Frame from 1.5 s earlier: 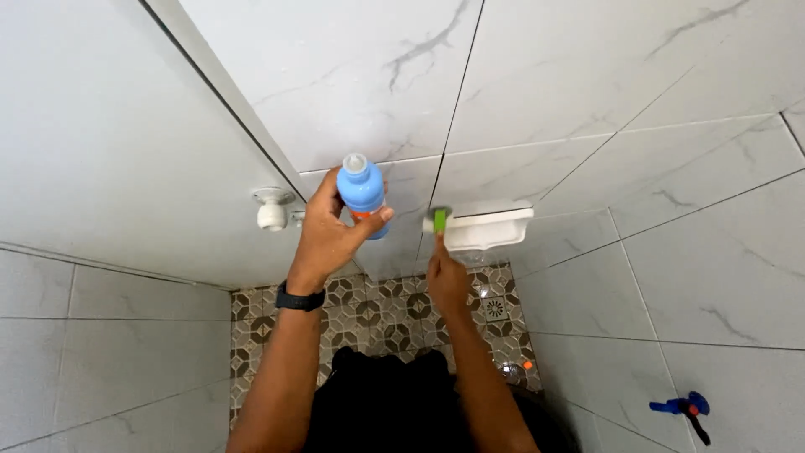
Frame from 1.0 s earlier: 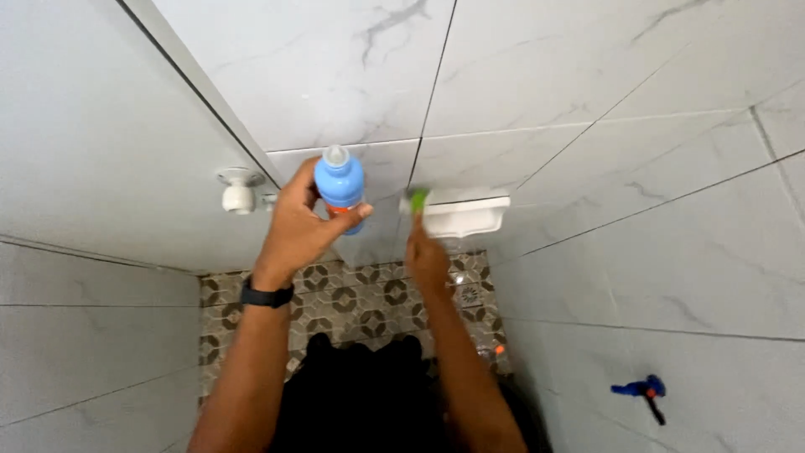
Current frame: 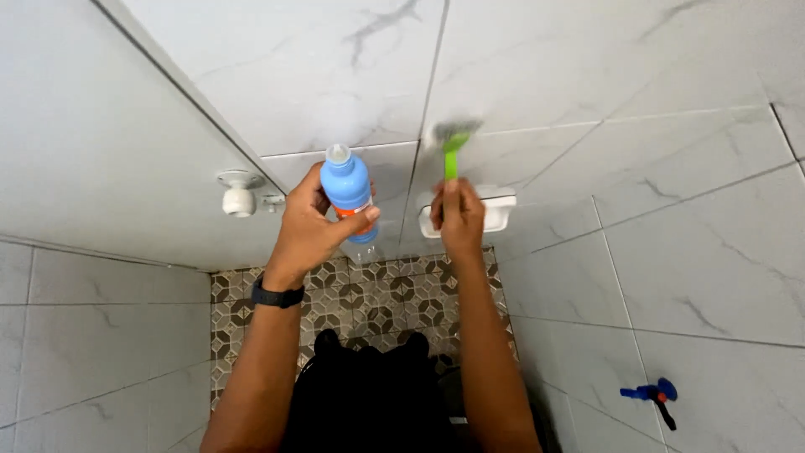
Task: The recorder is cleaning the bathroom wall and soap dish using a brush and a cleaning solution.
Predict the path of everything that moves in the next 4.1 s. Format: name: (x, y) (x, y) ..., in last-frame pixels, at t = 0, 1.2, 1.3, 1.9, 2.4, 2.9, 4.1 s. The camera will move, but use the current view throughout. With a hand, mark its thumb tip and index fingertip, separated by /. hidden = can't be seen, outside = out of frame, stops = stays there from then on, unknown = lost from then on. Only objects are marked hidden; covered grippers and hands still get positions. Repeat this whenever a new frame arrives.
blue cleaner bottle with orange label: (350, 195) (397, 206) (406, 204) (425, 209) (420, 206) (426, 200) (445, 215)
green scrub brush: (452, 164) (471, 184) (462, 220) (482, 216) (497, 190) (529, 145) (535, 173)
left hand: (375, 213)/(359, 175) (417, 222)/(408, 186) (425, 218)/(417, 182) (445, 222)/(434, 187) (437, 209)/(426, 183) (446, 201)/(429, 180) (470, 218)/(455, 191)
right hand: (452, 183)/(434, 193) (472, 202)/(460, 223) (464, 235)/(456, 258) (486, 221)/(473, 246) (499, 202)/(484, 228) (533, 163)/(513, 191) (536, 188)/(524, 202)

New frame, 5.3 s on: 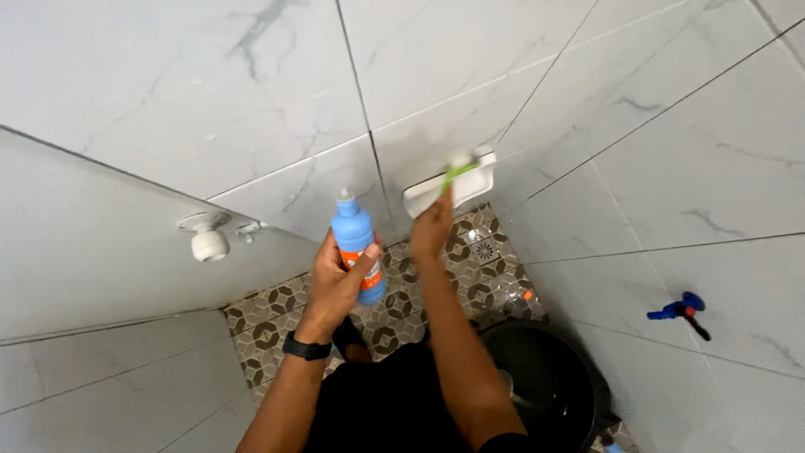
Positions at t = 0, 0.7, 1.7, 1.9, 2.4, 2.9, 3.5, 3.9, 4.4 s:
blue cleaner bottle with orange label: (358, 249) (366, 264) (338, 245) (325, 241) (328, 243) (317, 240) (329, 237) (326, 243) (313, 258)
green scrub brush: (449, 181) (393, 213) (504, 151) (408, 201) (458, 173) (494, 147) (484, 148) (485, 156) (432, 189)
left hand: (376, 247)/(368, 231) (379, 262)/(377, 244) (357, 239)/(344, 222) (345, 232)/(331, 219) (350, 240)/(336, 225) (341, 239)/(331, 226) (354, 233)/(345, 219) (348, 242)/(338, 227) (337, 254)/(325, 239)
right hand: (440, 199)/(450, 180) (400, 236)/(406, 215) (492, 170)/(508, 152) (399, 236)/(420, 210) (445, 195)/(454, 177) (483, 170)/(496, 150) (456, 177)/(459, 160) (450, 180)/(455, 168) (417, 210)/(438, 187)

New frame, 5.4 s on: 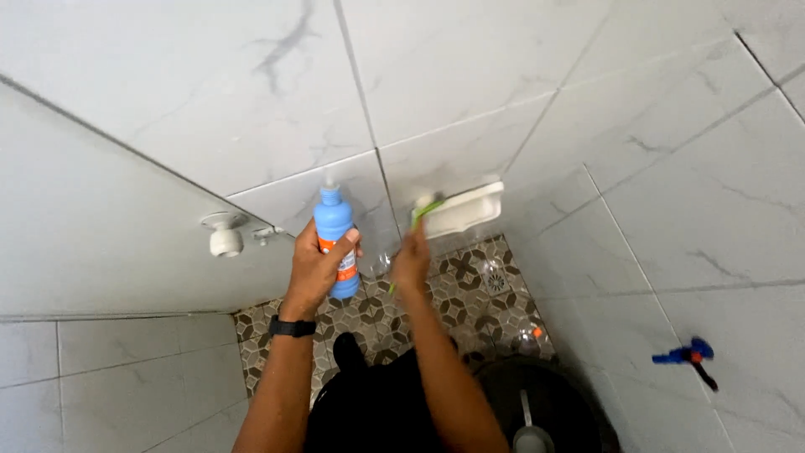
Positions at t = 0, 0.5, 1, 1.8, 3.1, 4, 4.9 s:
blue cleaner bottle with orange label: (337, 243) (351, 238) (360, 235) (354, 229) (320, 262) (332, 280) (325, 298)
green scrub brush: (419, 218) (443, 209) (474, 190) (420, 214) (398, 241) (415, 239) (405, 238)
left hand: (355, 232)/(349, 227) (368, 228)/(365, 222) (377, 223)/(376, 211) (372, 220)/(365, 214) (339, 260)/(331, 246) (352, 272)/(340, 258) (345, 296)/(334, 277)
right hand: (412, 233)/(421, 220) (438, 222)/(444, 207) (464, 203)/(472, 189) (419, 223)/(436, 207) (384, 243)/(386, 243) (406, 243)/(410, 238) (396, 237)/(393, 235)

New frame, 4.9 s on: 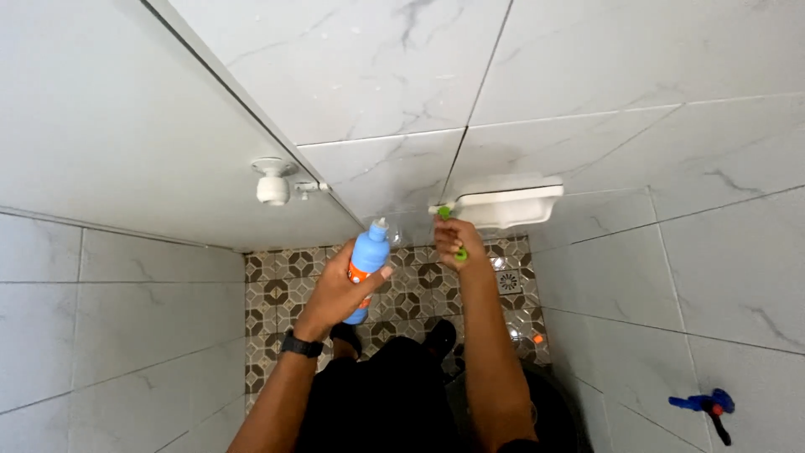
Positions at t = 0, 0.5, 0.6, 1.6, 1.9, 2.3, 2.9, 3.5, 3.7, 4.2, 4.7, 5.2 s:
blue cleaner bottle with orange label: (366, 268) (369, 259) (377, 257) (408, 252) (398, 247) (383, 243) (378, 247) (360, 253) (361, 255) (358, 249) (377, 243) (382, 242)
green scrub brush: (448, 223) (466, 213) (453, 218) (513, 212) (497, 207) (488, 163) (457, 153) (441, 219) (449, 225) (447, 225) (438, 235) (442, 224)
left hand: (389, 271)/(378, 247) (393, 260)/(383, 244) (399, 257)/(390, 240) (433, 255)/(423, 237) (421, 251)/(412, 235) (404, 242)/(397, 230) (401, 246)/(393, 232) (380, 250)/(374, 240) (379, 251)/(373, 233) (379, 245)/(373, 231) (399, 240)/(391, 230) (404, 242)/(397, 229)
right hand: (439, 220)/(436, 216) (459, 208)/(444, 208) (450, 209)/(432, 215) (502, 224)/(516, 216) (487, 218)/(486, 218) (470, 195)/(482, 172) (448, 182)/(460, 157) (444, 212)/(429, 211) (453, 217)/(440, 219) (446, 217)/(441, 216) (431, 251)/(433, 237) (436, 228)/(439, 229)

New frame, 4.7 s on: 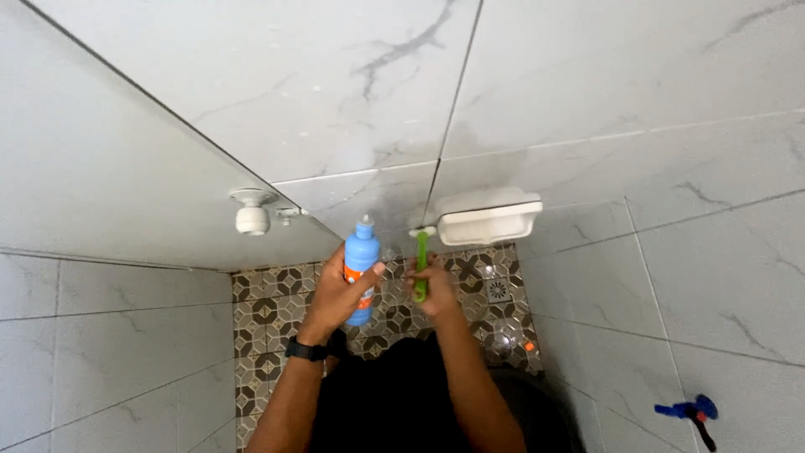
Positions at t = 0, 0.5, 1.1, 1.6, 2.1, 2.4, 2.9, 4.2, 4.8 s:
blue cleaner bottle with orange label: (361, 271) (366, 270) (363, 272) (362, 269) (347, 272) (342, 279) (358, 276) (417, 269) (397, 260)
green scrub brush: (423, 253) (426, 243) (444, 248) (436, 242) (432, 240) (437, 239) (440, 253) (485, 238) (456, 240)
left hand: (382, 267)/(375, 255) (387, 269)/(380, 255) (384, 270)/(378, 256) (383, 268)/(377, 254) (370, 270)/(363, 251) (365, 276)/(359, 257) (376, 279)/(370, 258) (434, 270)/(425, 258) (408, 275)/(411, 243)
right hand: (416, 270)/(418, 255) (421, 247)/(424, 247) (434, 275)/(437, 249) (430, 262)/(430, 251) (431, 258)/(426, 247) (434, 257)/(429, 247) (439, 282)/(438, 257) (460, 269)/(478, 246) (427, 268)/(452, 248)

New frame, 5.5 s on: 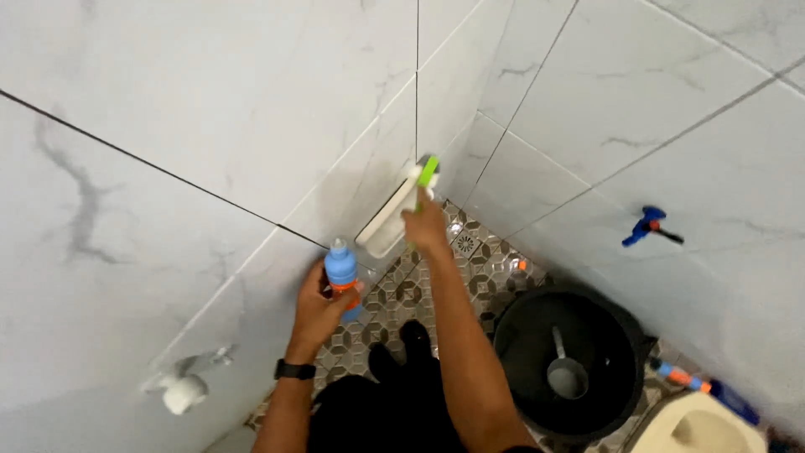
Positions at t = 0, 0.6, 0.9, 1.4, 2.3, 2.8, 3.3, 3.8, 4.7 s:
blue cleaner bottle with orange label: (343, 279) (342, 291) (326, 315) (301, 345) (293, 369) (298, 367) (298, 372) (303, 368) (340, 346)
green scrub brush: (425, 180) (432, 180) (382, 238) (384, 239) (366, 317) (366, 294) (367, 293) (403, 283) (396, 245)
left hand: (360, 284)/(342, 255) (366, 295)/(355, 270) (348, 320)/(338, 303) (325, 347)/(315, 331) (313, 369)/(308, 349) (317, 367)/(312, 350) (320, 374)/(313, 353) (324, 367)/(318, 347) (360, 337)/(350, 328)
right hand: (400, 215)/(420, 186) (408, 217)/(428, 183) (367, 283)/(387, 243) (365, 287)/(384, 246) (356, 347)/(370, 312) (359, 279)/(356, 282) (357, 286)/(365, 290) (406, 292)/(400, 285) (401, 265)/(402, 247)

